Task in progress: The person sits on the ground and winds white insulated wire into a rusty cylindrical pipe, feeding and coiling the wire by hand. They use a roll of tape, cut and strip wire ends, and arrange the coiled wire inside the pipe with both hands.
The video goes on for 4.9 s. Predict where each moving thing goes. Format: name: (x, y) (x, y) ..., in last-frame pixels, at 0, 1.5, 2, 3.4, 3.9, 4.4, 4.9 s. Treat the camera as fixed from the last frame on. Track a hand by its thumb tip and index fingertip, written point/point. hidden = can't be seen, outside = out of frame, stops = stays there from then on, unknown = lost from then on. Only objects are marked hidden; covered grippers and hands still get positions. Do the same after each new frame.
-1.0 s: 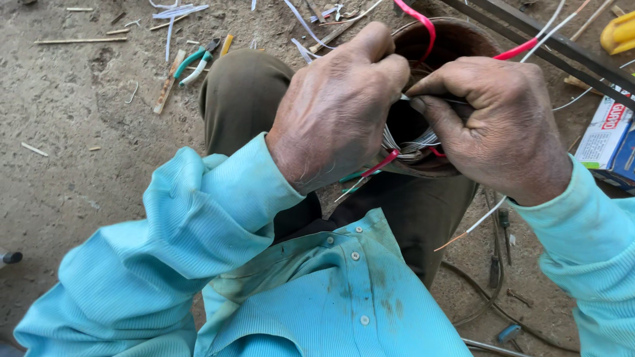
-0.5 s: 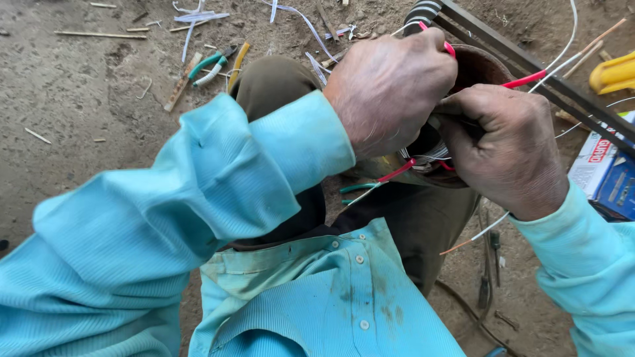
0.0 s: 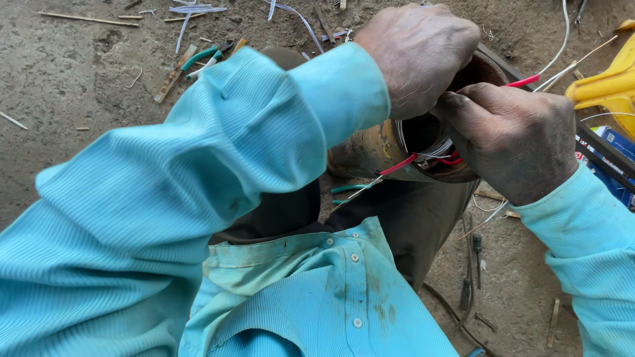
left hand: (440, 83)/(453, 53) (424, 114)/(423, 102) (420, 110)/(424, 92) (422, 101)/(424, 85) (430, 112)/(422, 100) (412, 108)/(412, 96) (425, 84)/(433, 67)

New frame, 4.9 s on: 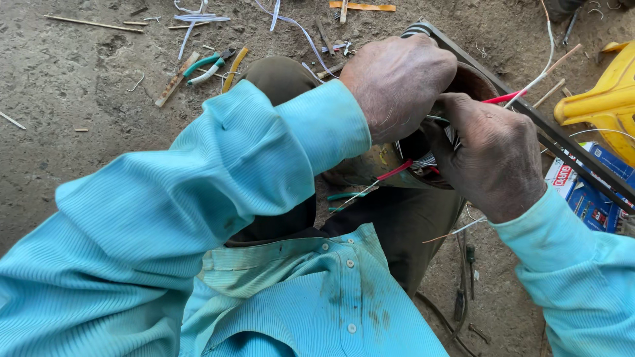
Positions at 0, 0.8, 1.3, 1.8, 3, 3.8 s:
left hand: (420, 98)/(428, 83) (420, 92)/(430, 81) (424, 115)/(426, 100) (416, 117)/(415, 103) (412, 106)/(420, 89) (436, 85)/(445, 65)
right hand: (426, 131)/(433, 108) (437, 114)/(432, 100) (435, 115)/(421, 117) (432, 121)/(425, 108) (428, 125)/(424, 109) (430, 115)/(425, 104)

